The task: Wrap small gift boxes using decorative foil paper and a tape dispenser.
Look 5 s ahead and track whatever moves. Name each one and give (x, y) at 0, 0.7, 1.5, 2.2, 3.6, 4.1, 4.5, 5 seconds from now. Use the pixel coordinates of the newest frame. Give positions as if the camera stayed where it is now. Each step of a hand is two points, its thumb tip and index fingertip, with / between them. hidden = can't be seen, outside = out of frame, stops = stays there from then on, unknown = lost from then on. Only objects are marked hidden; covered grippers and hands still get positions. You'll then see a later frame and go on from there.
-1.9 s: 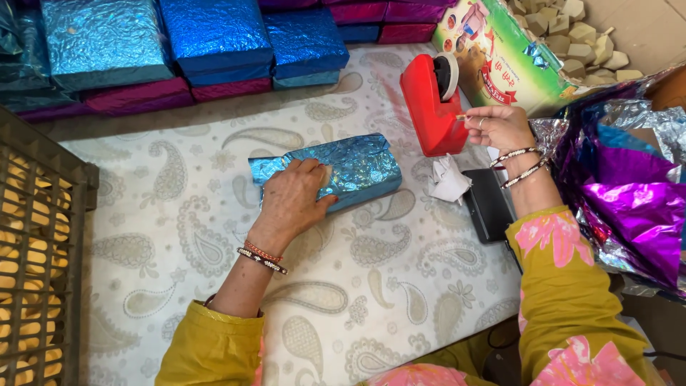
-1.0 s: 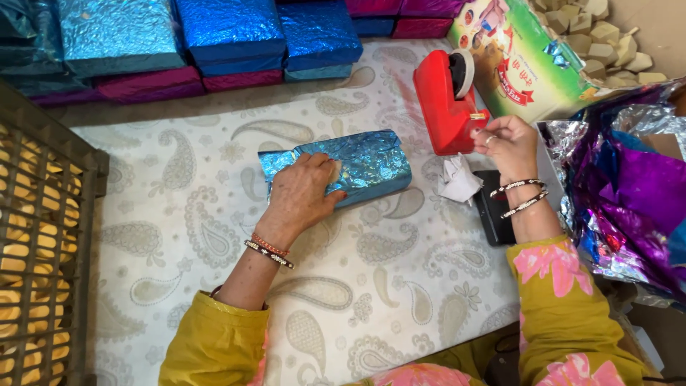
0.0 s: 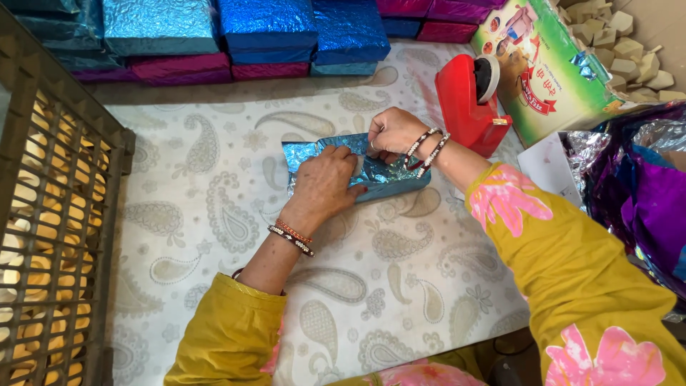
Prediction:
left hand: (364, 194)/(351, 169) (366, 194)/(352, 169) (366, 191)/(354, 168) (365, 189)/(355, 159) (363, 194)/(346, 179) (361, 197)/(347, 192) (346, 170)/(343, 141) (359, 182)/(347, 161)
right hand: (367, 151)/(372, 144) (371, 154)/(379, 148) (425, 134)/(432, 125) (433, 152)/(440, 137) (389, 189)/(388, 165) (388, 191)/(386, 165) (384, 197)/(383, 180) (375, 205)/(371, 183)

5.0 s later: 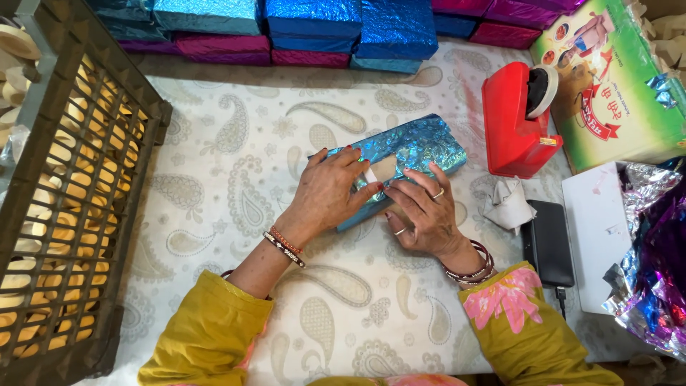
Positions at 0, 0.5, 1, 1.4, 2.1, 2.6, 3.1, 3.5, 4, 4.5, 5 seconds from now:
small box in light blue foil: (390, 168) (390, 168) (389, 169) (386, 169) (384, 170) (394, 170) (388, 188) (389, 187) (390, 181) (395, 163) (392, 167)
left hand: (376, 187)/(367, 162) (380, 193)/(368, 161) (376, 197)/(368, 172) (374, 197)/(367, 174) (376, 198)/(367, 178) (370, 172)/(361, 136) (355, 160)/(353, 151) (371, 182)/(362, 168) (378, 186)/(341, 147) (376, 192)/(343, 124) (377, 186)/(346, 132)
right hand: (389, 212)/(388, 189) (388, 213)/(387, 191) (394, 211)/(393, 188) (380, 206)/(391, 165) (386, 204)/(390, 176) (475, 171)/(466, 172) (455, 166)/(437, 177) (453, 163)/(432, 179) (439, 166)/(420, 162) (466, 165)/(425, 160) (444, 170)/(414, 167)

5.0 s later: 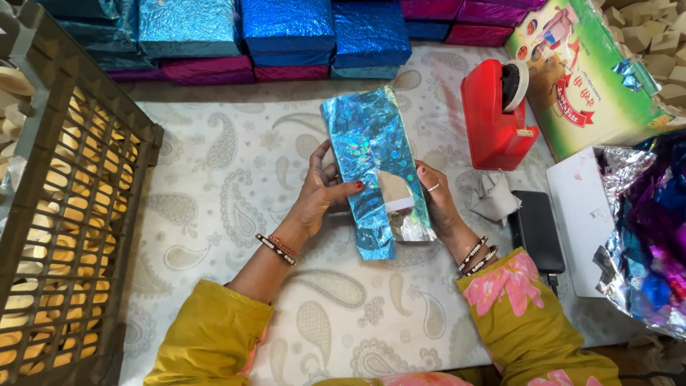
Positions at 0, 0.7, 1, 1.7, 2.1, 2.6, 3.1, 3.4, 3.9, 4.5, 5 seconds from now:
small box in light blue foil: (375, 169) (363, 148) (373, 152) (419, 149) (394, 176) (386, 175) (380, 179) (377, 179) (382, 181) (383, 180) (395, 201)
left hand: (360, 188)/(328, 139) (346, 175)/(341, 151) (360, 184)/(352, 163) (392, 239)/(406, 229) (364, 189)/(351, 157) (355, 187)/(357, 166) (367, 191)/(365, 173) (347, 189)/(350, 158) (370, 196)/(347, 157) (345, 186)/(321, 128) (334, 185)/(351, 167)
right hand: (424, 168)/(397, 167) (364, 222)/(360, 199) (399, 194)/(385, 174) (455, 162)/(442, 141) (423, 190)/(417, 165) (411, 189)/(436, 155) (408, 193)/(412, 170) (419, 198)/(414, 172) (417, 193)/(433, 148) (402, 214)/(428, 148) (400, 228)/(419, 199)

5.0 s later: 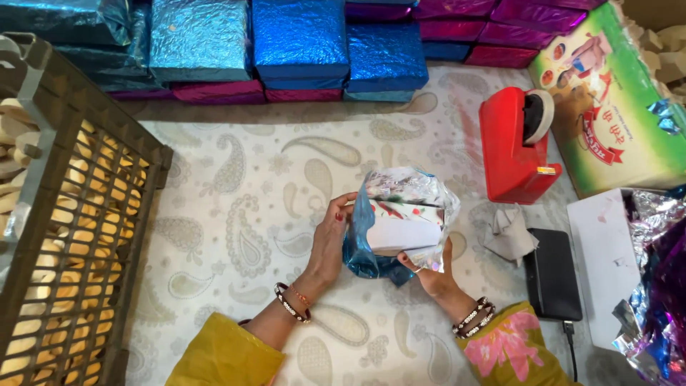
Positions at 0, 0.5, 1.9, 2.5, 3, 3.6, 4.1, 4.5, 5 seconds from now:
left hand: (340, 210)/(356, 194) (343, 209)/(358, 196) (459, 199)/(442, 202) (346, 227)/(336, 173) (360, 234)/(355, 202) (368, 243)/(353, 194) (399, 219)/(394, 164) (409, 191)/(399, 185) (423, 201)/(402, 176)
right hand: (402, 255)/(420, 227) (402, 247)/(418, 213) (391, 248)/(411, 199) (394, 243)/(413, 197) (439, 242)/(456, 199) (430, 237)/(457, 195) (422, 239)/(448, 189) (457, 226)/(452, 186) (449, 214)/(438, 181)

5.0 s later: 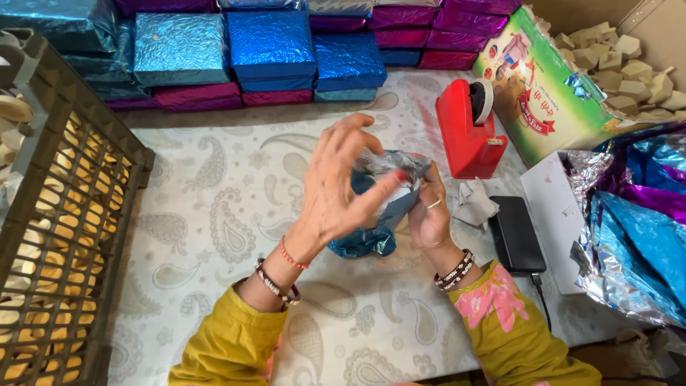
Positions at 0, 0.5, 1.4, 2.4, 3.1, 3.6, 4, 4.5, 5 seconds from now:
small box in light blue foil: (381, 202) (381, 200) (387, 205) (383, 205) (380, 206) (359, 202) (356, 203) (358, 207) (359, 209)
left hand: (392, 168)/(371, 144) (396, 197)/(383, 198) (408, 199)/(395, 152) (396, 178)/(387, 177) (394, 180)/(384, 177) (313, 188)/(310, 141) (347, 191)/(336, 150) (358, 192)/(355, 179) (356, 191)/(352, 188)
right hand: (423, 185)/(411, 155) (416, 189)/(407, 162) (402, 201)/(402, 163) (397, 199)/(399, 170) (399, 187)/(395, 169) (381, 177)/(374, 164) (380, 180)/(376, 164) (380, 189)/(371, 172) (379, 189)/(374, 179)

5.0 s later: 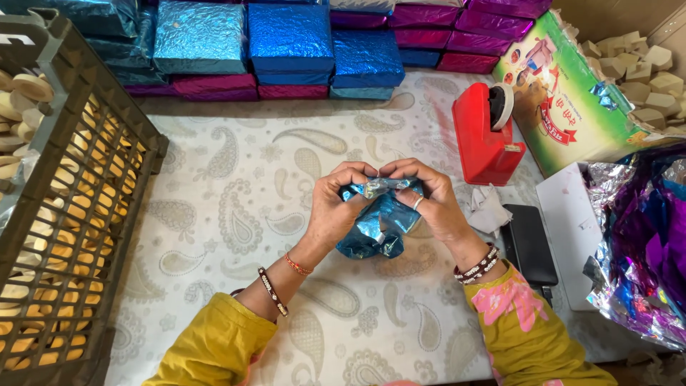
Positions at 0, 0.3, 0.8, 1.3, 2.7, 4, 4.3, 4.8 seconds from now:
left hand: (375, 194)/(371, 191) (374, 191)/(374, 176) (372, 192)/(373, 174) (352, 239)/(372, 175) (372, 219)/(365, 212) (370, 204)/(376, 191) (361, 209)/(369, 193) (356, 205)/(369, 205)
right hand: (399, 193)/(394, 184) (437, 210)/(426, 152) (392, 210)/(384, 172) (392, 205)/(389, 183) (392, 206)/(386, 180) (392, 208)/(394, 198) (390, 210)/(393, 199) (396, 211)/(397, 201)

